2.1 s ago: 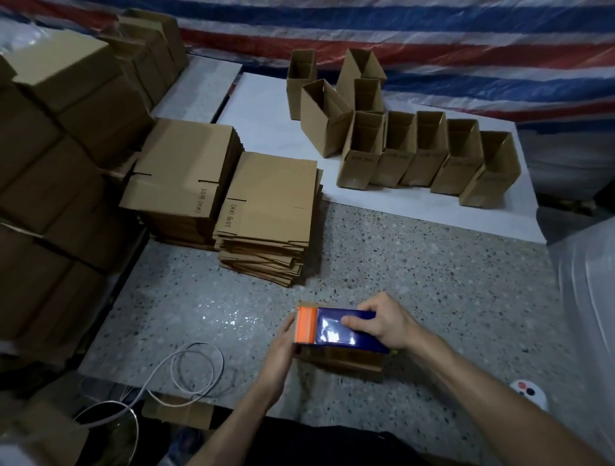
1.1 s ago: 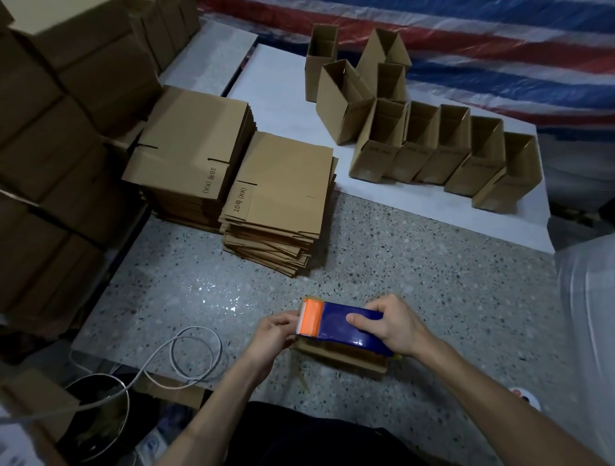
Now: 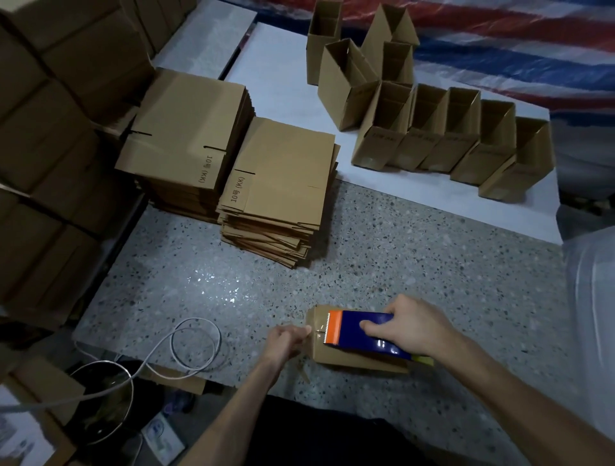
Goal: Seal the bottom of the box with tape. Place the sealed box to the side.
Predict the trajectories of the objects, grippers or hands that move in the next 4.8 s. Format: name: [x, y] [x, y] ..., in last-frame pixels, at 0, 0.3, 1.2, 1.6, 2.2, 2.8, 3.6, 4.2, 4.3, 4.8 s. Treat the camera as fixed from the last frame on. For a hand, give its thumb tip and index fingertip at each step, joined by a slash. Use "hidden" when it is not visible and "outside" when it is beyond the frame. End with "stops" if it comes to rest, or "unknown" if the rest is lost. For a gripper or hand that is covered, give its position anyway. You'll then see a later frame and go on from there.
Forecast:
blue and orange tape dispenser: [370, 334] [366, 333] [454, 337] [472, 355] [410, 321] [404, 342] [404, 342] [404, 342] [404, 342] hidden
small cardboard box: [354, 350] [354, 350] [380, 341] [381, 340] [382, 338] [371, 339] [400, 249] [359, 98] [344, 82] [302, 56]
left hand: [309, 331]/[311, 341] [308, 340]/[303, 344] [335, 363]/[320, 334] [334, 363]/[319, 333] [333, 364]/[320, 333] [330, 338]/[317, 330] [369, 256]/[340, 239] [377, 92]/[316, 84] [354, 61]/[300, 63] [303, 50]/[289, 36]
right hand: [358, 322]/[386, 332] [357, 319]/[386, 329] [453, 328]/[491, 342] [476, 344]/[503, 356] [422, 309]/[436, 329] [398, 315]/[387, 322] [455, 254]/[437, 238] [397, 94]/[391, 93] [378, 75]/[372, 77] [335, 38]/[326, 44]

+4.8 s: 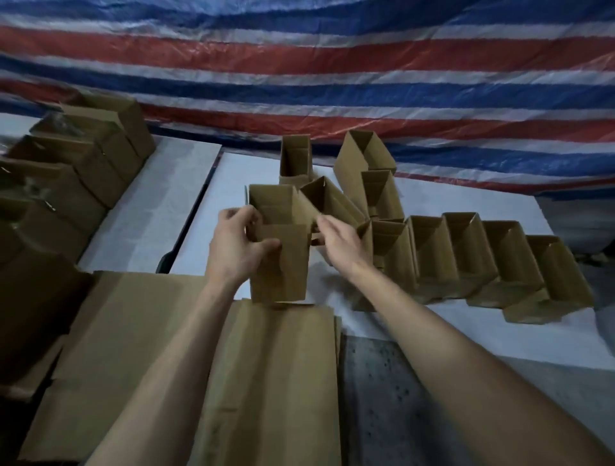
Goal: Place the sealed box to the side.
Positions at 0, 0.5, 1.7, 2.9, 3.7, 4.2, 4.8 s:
small cardboard box: [281, 242] [279, 232] [308, 236] [300, 240] [299, 245] [301, 244] [274, 225]
open cardboard box: [332, 204] [324, 220] [349, 251] [344, 267] [344, 267] [344, 267] [317, 233]
open cardboard box: [296, 160] [296, 160] [296, 160] [296, 160] [322, 178] [323, 177] [299, 160]
open cardboard box: [381, 196] [381, 196] [381, 196] [379, 201] [375, 197] [357, 192] [336, 166]
open cardboard box: [362, 159] [362, 159] [362, 159] [378, 153] [411, 188] [394, 194] [372, 167]
open cardboard box: [386, 258] [386, 258] [386, 258] [386, 258] [386, 258] [406, 282] [362, 237]
left hand: [280, 239]/[262, 229] [267, 250]/[261, 247] [281, 259]/[296, 252] [315, 180]/[308, 180] [330, 220]/[331, 201] [343, 211]/[345, 193] [318, 196]/[317, 190]
right hand: [318, 216]/[306, 218] [310, 249]/[313, 241] [371, 284]/[357, 259] [362, 162]/[380, 174] [394, 207]/[394, 209] [389, 242]/[359, 204] [359, 201]/[345, 182]

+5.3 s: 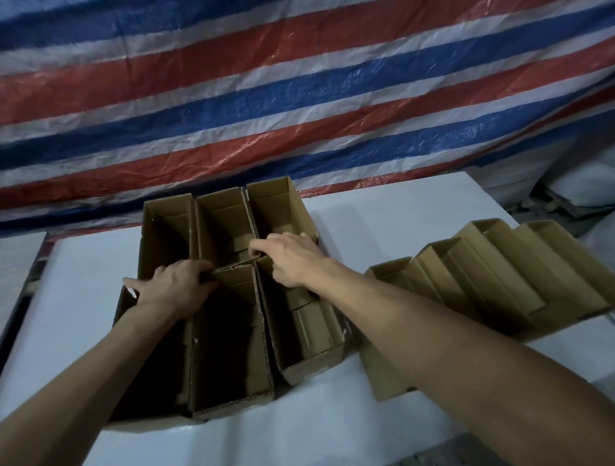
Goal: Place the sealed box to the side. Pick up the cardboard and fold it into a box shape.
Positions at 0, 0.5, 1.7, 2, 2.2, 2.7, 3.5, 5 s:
small cardboard box: [154, 360] [182, 385] [183, 440] stops
open cardboard box: [231, 341] [266, 367] [279, 396] stops
open cardboard box: [168, 235] [191, 259] [195, 282] stops
open cardboard box: [225, 228] [251, 251] [262, 265] stops
open cardboard box: [281, 213] [310, 234] [325, 247] stops
open cardboard box: [302, 322] [337, 352] [349, 368] stops
left hand: [215, 279]/[217, 270] [242, 304]/[240, 290] unknown
right hand: [276, 270]/[251, 254] [308, 296]/[274, 271] unknown

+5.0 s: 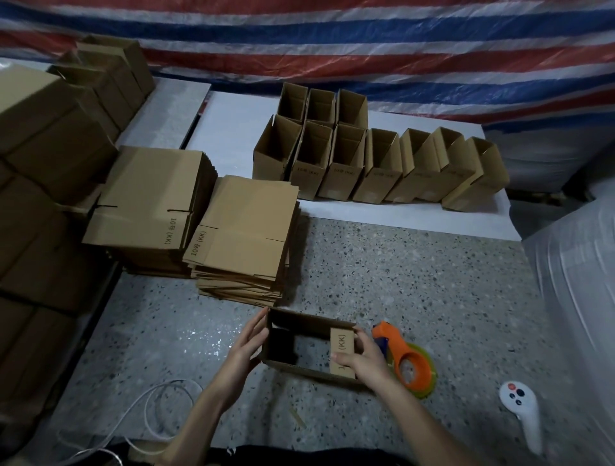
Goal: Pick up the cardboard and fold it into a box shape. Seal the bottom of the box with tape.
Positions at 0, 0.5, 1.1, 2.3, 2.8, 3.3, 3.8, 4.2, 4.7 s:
blue and orange tape dispenser: [406, 360] [406, 360] [406, 360] [406, 360] [406, 360] [397, 355] [329, 347] [268, 357] [257, 350]
small cardboard box: [309, 346] [312, 352] [313, 355] [316, 362] [318, 362] [316, 363] [309, 361] [306, 376] [307, 373]
left hand: [268, 326]/[270, 308] [275, 344]/[273, 353] [294, 355]/[275, 340] [289, 370]/[292, 347] [297, 376]/[294, 344] [297, 378]/[287, 339] [296, 377]/[287, 340] [275, 364]/[287, 356] [276, 360]/[287, 355]
right hand: [331, 356]/[347, 326] [335, 357]/[356, 339] [349, 364]/[342, 344] [343, 364]/[345, 354] [365, 352]/[372, 349] [388, 363]/[397, 367] [367, 334]/[383, 354] [311, 352]/[334, 360] [308, 350]/[326, 360]

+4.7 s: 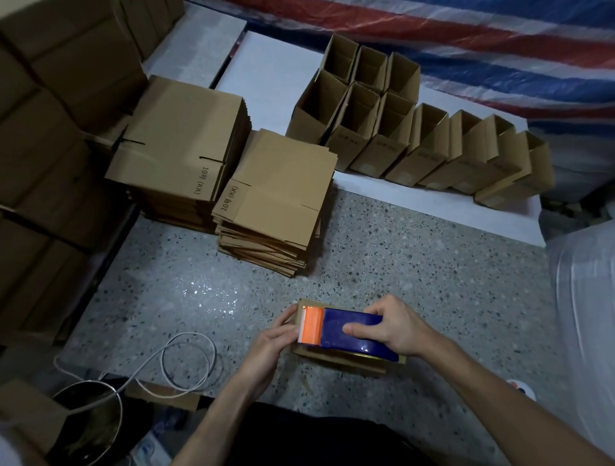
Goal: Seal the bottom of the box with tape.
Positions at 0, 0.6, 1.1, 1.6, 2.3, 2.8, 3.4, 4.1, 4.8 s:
blue and orange tape dispenser: [348, 332] [350, 335] [382, 347] [378, 344] [376, 341] [371, 343] [469, 325] [413, 334] [421, 330]
small cardboard box: [341, 350] [340, 350] [340, 350] [340, 350] [356, 351] [359, 350] [367, 342] stops
left hand: [305, 331]/[313, 327] [297, 332]/[300, 339] [291, 354]/[297, 352] [304, 351]/[291, 357] [323, 345]/[308, 348] [323, 345]/[312, 347] [328, 344]/[310, 346] [331, 344]/[310, 345] [328, 342]/[312, 325]
right hand: [343, 327]/[360, 339] [342, 326]/[361, 338] [368, 338]/[385, 346] [358, 336]/[391, 339] [372, 361]/[364, 305] [391, 360]/[357, 322] [500, 339]/[464, 305] [428, 336]/[398, 313] [423, 356]/[413, 322]

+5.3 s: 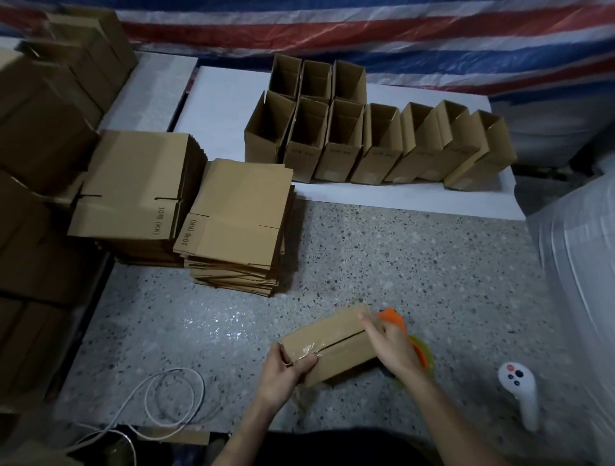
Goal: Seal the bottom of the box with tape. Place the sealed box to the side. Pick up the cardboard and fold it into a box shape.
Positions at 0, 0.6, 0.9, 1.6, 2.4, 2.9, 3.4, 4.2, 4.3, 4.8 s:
small cardboard box: [329, 344] [343, 374] [343, 345] [347, 260] [386, 183] [380, 162] [379, 140] stops
flat cardboard box blank: [235, 212] [235, 212] [235, 212] [235, 212] [235, 212] [235, 212] [235, 212] [238, 211] [238, 214] [293, 289]
open cardboard box: [379, 144] [379, 144] [379, 144] [379, 144] [379, 144] [381, 117] [382, 91] [379, 86] stops
open cardboard box: [416, 142] [416, 142] [416, 142] [416, 142] [416, 142] [416, 142] [415, 109] stops
left hand: [315, 361]/[296, 355] [313, 335]/[304, 365] [315, 312]/[315, 331] [335, 303]/[326, 272] [367, 215]/[362, 197] [363, 205]/[358, 195] [341, 220]/[343, 213] [272, 269]/[262, 228] [267, 268]/[261, 234] [226, 266]/[228, 257]
right hand: [361, 311]/[364, 319] [390, 336]/[371, 344] [384, 314]/[367, 315] [337, 292]/[357, 277] [397, 200]/[388, 210] [388, 192]/[384, 197] [386, 161]/[385, 165] [341, 241]/[334, 239] [346, 251]/[340, 249] [372, 254]/[375, 233]

